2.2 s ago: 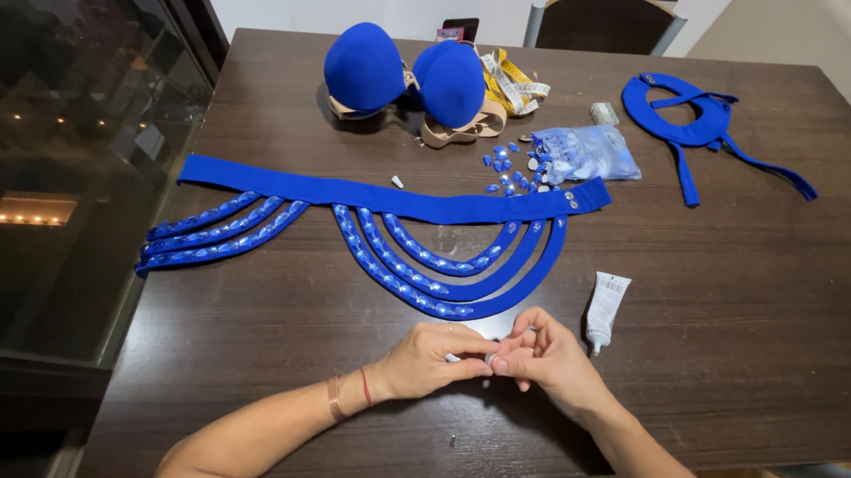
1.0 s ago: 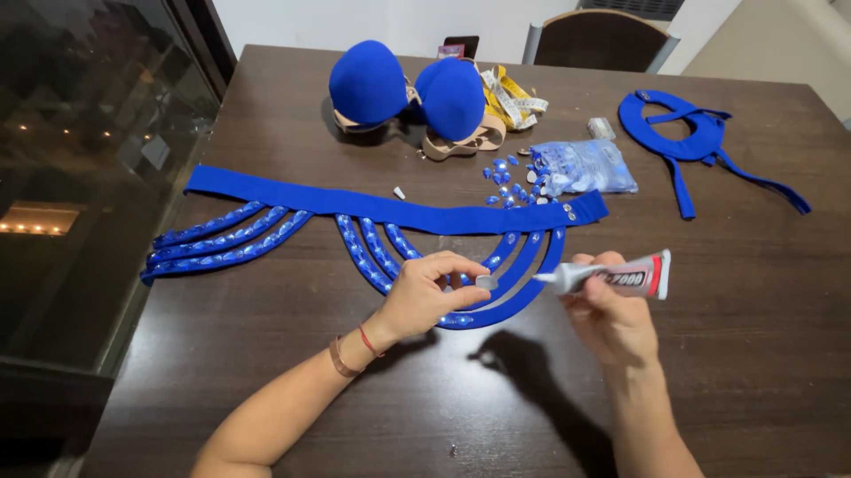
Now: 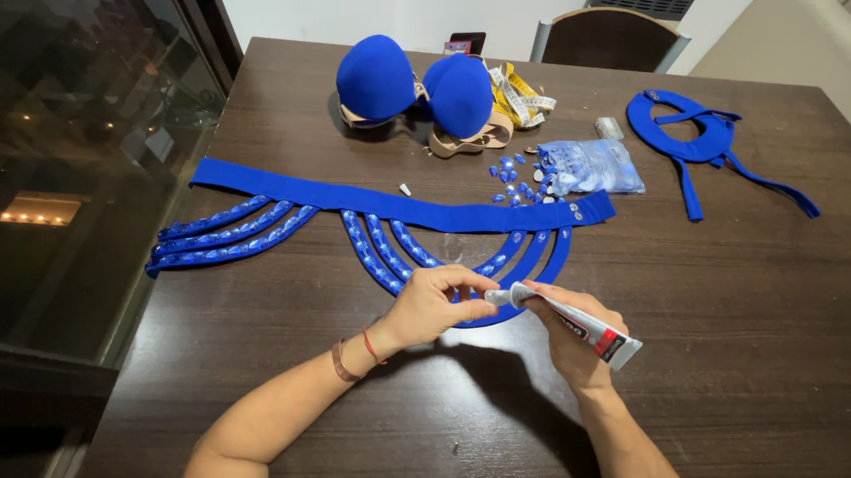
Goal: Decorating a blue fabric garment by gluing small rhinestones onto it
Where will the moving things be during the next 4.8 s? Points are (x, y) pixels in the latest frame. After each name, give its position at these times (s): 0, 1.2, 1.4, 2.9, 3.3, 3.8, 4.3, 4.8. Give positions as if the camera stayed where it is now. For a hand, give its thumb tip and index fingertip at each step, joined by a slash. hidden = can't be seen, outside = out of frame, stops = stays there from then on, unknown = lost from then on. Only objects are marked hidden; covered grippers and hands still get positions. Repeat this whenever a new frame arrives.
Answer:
glue tube: (582, 325) (585, 327) (585, 326) (593, 284) stops
blue oval rhinestone: (495, 297) (491, 298) (492, 297) (492, 293) (507, 314) (498, 303) (489, 294) (482, 285)
left hand: (496, 311)/(495, 287) (492, 309)/(495, 289) (492, 309)/(495, 288) (493, 301)/(489, 289) (499, 318)/(498, 310) (495, 309)/(499, 310) (491, 302)/(490, 304) (465, 270)/(465, 272)
right hand: (521, 301)/(538, 292) (534, 306)/(539, 297) (536, 301)/(542, 294) (516, 303)/(520, 299) (508, 309)/(506, 327) (507, 312)/(511, 324) (500, 305)/(502, 310) (486, 289)/(488, 278)

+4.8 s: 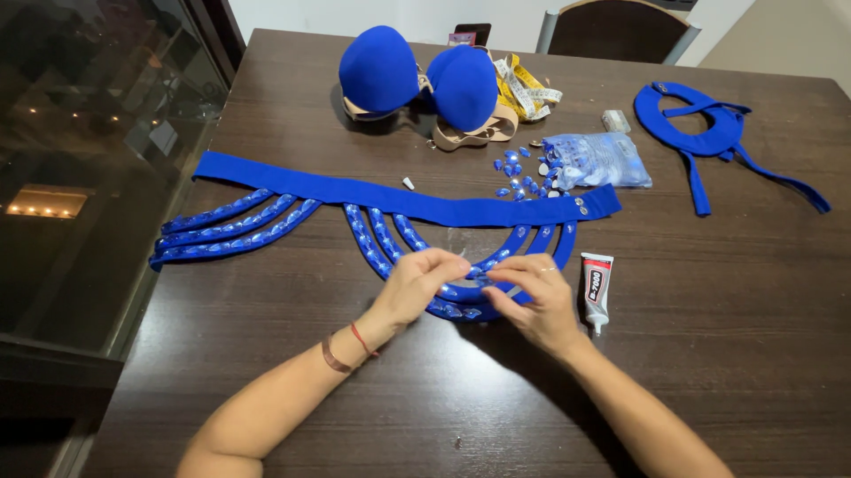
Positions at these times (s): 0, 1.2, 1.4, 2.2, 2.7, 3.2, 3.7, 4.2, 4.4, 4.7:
blue oval rhinestone: (481, 281) (464, 290) (464, 290) (456, 290) (443, 277) stops
left hand: (467, 265)/(466, 267) (457, 294)/(457, 291) (458, 295)/(456, 292) (439, 274)/(444, 272) (427, 301)/(404, 240) (409, 295)/(375, 214) (401, 279)/(372, 190) (402, 290)/(368, 195) stops
right hand: (487, 284)/(489, 273) (471, 303)/(468, 287) (469, 303)/(468, 287) (466, 296)/(465, 287) (497, 287)/(493, 274) (470, 295)/(468, 283) (460, 286)/(459, 278) (450, 284)/(452, 275) (451, 284)/(452, 277) (461, 273)/(462, 261)

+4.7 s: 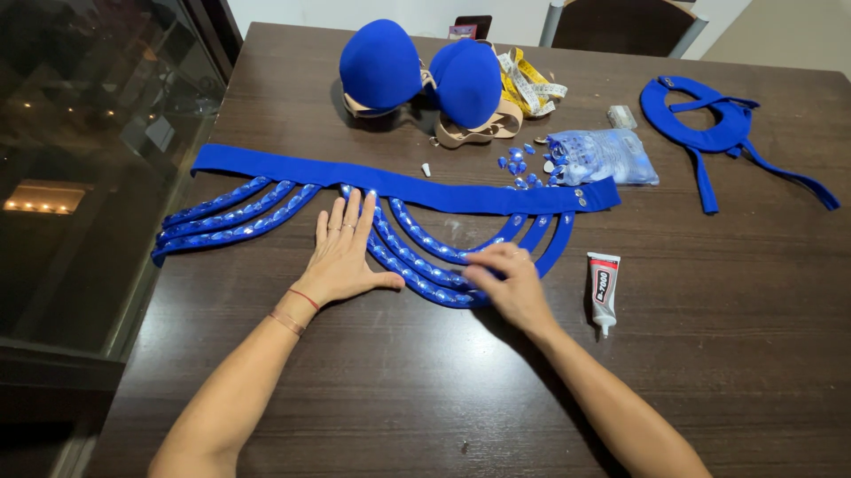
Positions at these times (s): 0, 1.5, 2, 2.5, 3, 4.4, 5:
glue tube: (604, 289) (604, 289) (604, 289) (604, 289) (604, 289) (600, 279) (583, 285)
left hand: (407, 288)/(373, 194) (366, 223)/(345, 243) (356, 217)/(341, 240) (348, 214)/(341, 233) (347, 205)/(352, 209) (473, 306)/(473, 287) (485, 315)/(484, 294)
right hand: (466, 272)/(466, 261) (514, 166)/(516, 164) (522, 165)/(532, 143) (539, 162)/(538, 158) (527, 160)/(523, 152) (575, 303)/(611, 262) (544, 303)/(555, 290)

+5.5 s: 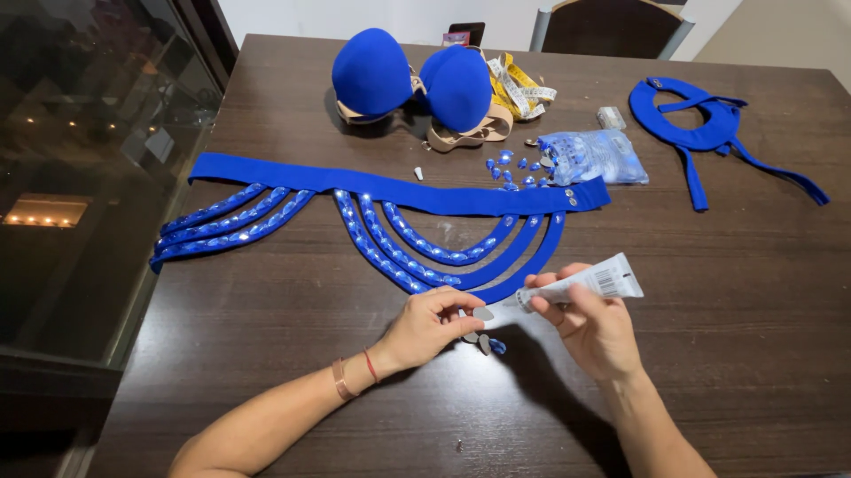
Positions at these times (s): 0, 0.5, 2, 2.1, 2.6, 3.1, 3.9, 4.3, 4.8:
glue tube: (582, 287) (564, 297) (559, 306) (562, 303) (563, 305) (562, 307) (570, 309) (561, 332) (559, 332)
left hand: (481, 324)/(479, 304) (482, 325)/(483, 306) (479, 320)/(479, 302) (479, 321)/(477, 300) (478, 320)/(476, 300) (479, 323)/(481, 305) (478, 321)/(479, 303) (474, 318)/(469, 300) (483, 337)/(479, 326)
right hand: (573, 285)/(563, 272) (594, 286)/(550, 281) (583, 299)/(546, 302) (590, 294)/(548, 296) (591, 295)/(550, 297) (584, 300)/(548, 302) (595, 306)/(555, 304) (539, 334)/(532, 323) (535, 361)/(552, 301)

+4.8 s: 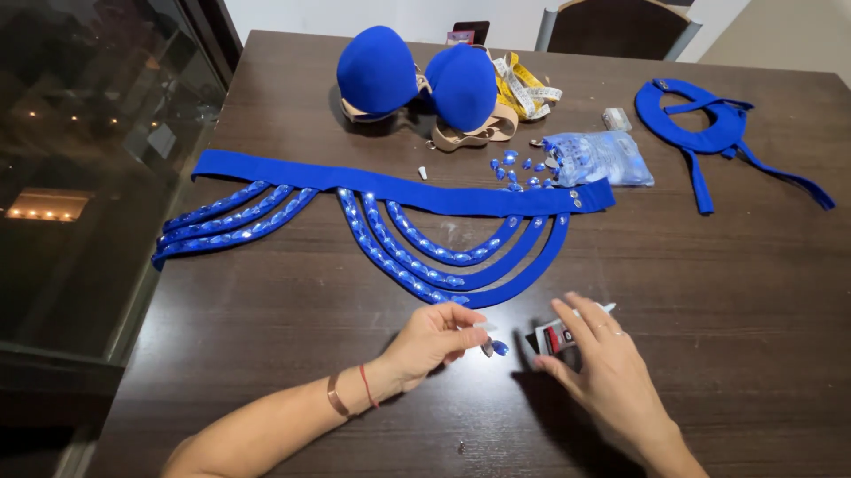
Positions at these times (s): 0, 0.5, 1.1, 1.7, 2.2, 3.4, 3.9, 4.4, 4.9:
blue oval rhinestone: (484, 327) hidden hidden (489, 278) (473, 281) (471, 281) stops
left hand: (486, 337)/(482, 326) (497, 371)/(500, 364) (493, 374)/(484, 368) (493, 375)/(481, 374) (488, 384)/(439, 373) (488, 387)/(439, 376) (483, 347)/(442, 344) (457, 285)/(453, 280) (458, 281)/(452, 281)
right hand: (538, 363)/(556, 303) (520, 372)/(502, 370) (514, 372)/(500, 366) (494, 286)/(493, 272) (478, 287)/(475, 276) (473, 286)/(468, 278) (483, 276)/(476, 261) (472, 286)/(471, 276) (472, 285)/(473, 280)

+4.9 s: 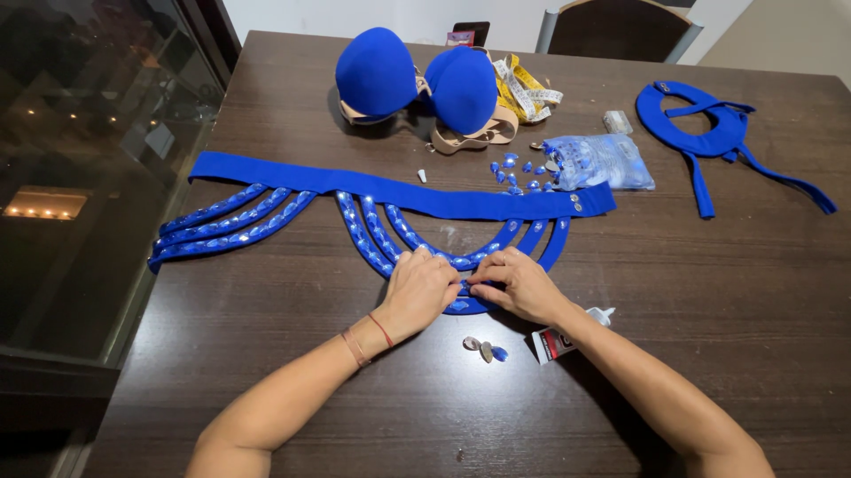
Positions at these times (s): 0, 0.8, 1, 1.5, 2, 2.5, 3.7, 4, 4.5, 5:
glue tube: (564, 340) (564, 340) (564, 340) (564, 340) (570, 336) (571, 338) (647, 267) (651, 270) (637, 334) (637, 358)
blue oval rhinestone: (499, 353) (499, 353) (499, 353) (499, 353) (499, 353) hidden hidden hidden (509, 305) (520, 309)
left hand: (458, 286)/(452, 285) (444, 261)/(445, 259) (445, 264)/(446, 263) (452, 271)/(446, 271) (489, 361)/(487, 336) (491, 350)/(488, 362) (532, 354)/(528, 360) (514, 365)/(522, 353) (508, 312)/(513, 300) (517, 320)/(525, 305)
right hand: (472, 290)/(473, 284) (514, 254)/(507, 247) (519, 259)/(513, 249) (482, 286)/(480, 273) (588, 364)/(574, 322) (592, 353)/(557, 316) (615, 268)/(614, 254) (620, 269)/(619, 254) (568, 322)/(575, 313) (557, 326)/(564, 316)

